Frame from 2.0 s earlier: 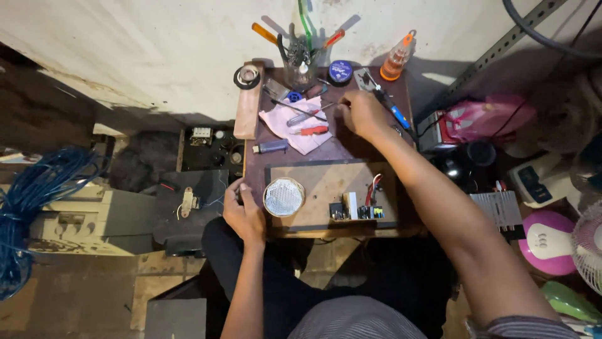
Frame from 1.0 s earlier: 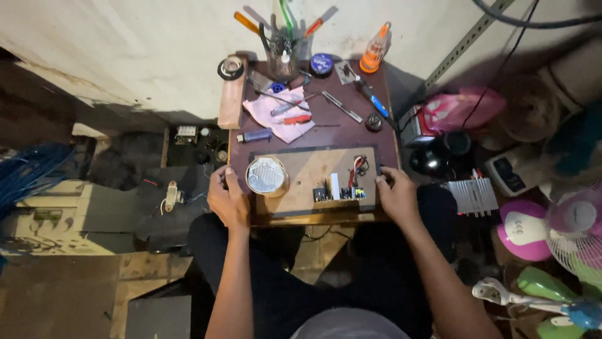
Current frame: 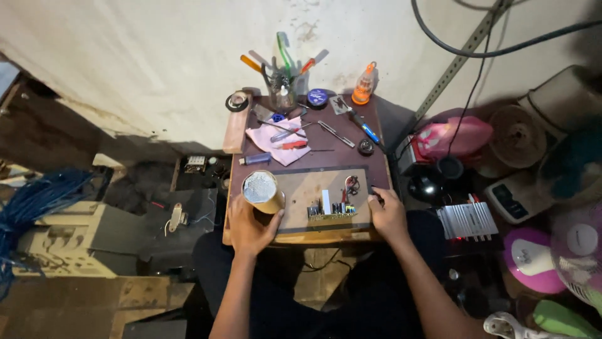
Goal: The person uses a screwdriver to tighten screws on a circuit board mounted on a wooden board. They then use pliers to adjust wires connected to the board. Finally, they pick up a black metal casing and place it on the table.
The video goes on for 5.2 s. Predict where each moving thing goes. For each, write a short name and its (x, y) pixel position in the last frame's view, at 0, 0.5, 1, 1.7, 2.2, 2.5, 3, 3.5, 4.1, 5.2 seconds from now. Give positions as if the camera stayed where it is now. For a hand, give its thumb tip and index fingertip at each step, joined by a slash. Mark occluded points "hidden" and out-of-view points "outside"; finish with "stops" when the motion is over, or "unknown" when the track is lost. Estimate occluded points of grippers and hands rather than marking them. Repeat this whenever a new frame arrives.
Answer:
small dark solder wire spool: (366, 147) (366, 147) (367, 147) (362, 142) (340, 148) stops
right hand: (370, 196)/(373, 188) (372, 195)/(374, 187) (375, 161)/(377, 145) (361, 154)/(358, 135) (339, 158)/(341, 141) (337, 153)/(342, 138) (369, 191)/(370, 184) (362, 205)/(364, 200) stops

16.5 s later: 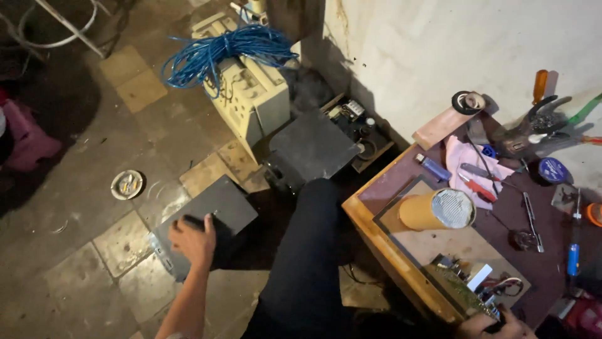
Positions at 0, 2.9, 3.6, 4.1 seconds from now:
black box casing: (207, 226) (152, 158) (288, 77) (309, 79)
right hand: (501, 313)/(500, 315) (262, 115)/(274, 149) (391, 91)/(390, 133) (407, 89)/(407, 124)

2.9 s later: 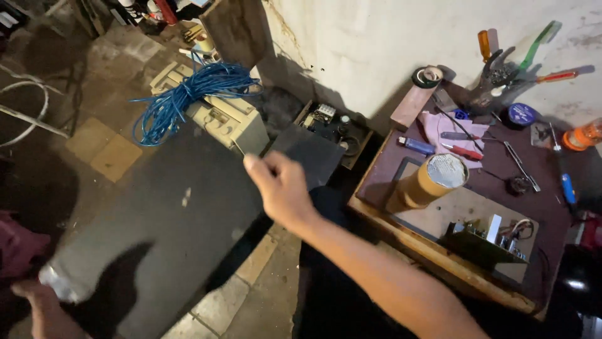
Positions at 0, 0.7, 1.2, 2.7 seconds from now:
black box casing: (160, 235) (260, 118) (278, 112) (301, 105)
right hand: (248, 160)/(270, 187) (356, 102)/(367, 139) (368, 95)/(379, 125) (343, 132)/(342, 154)

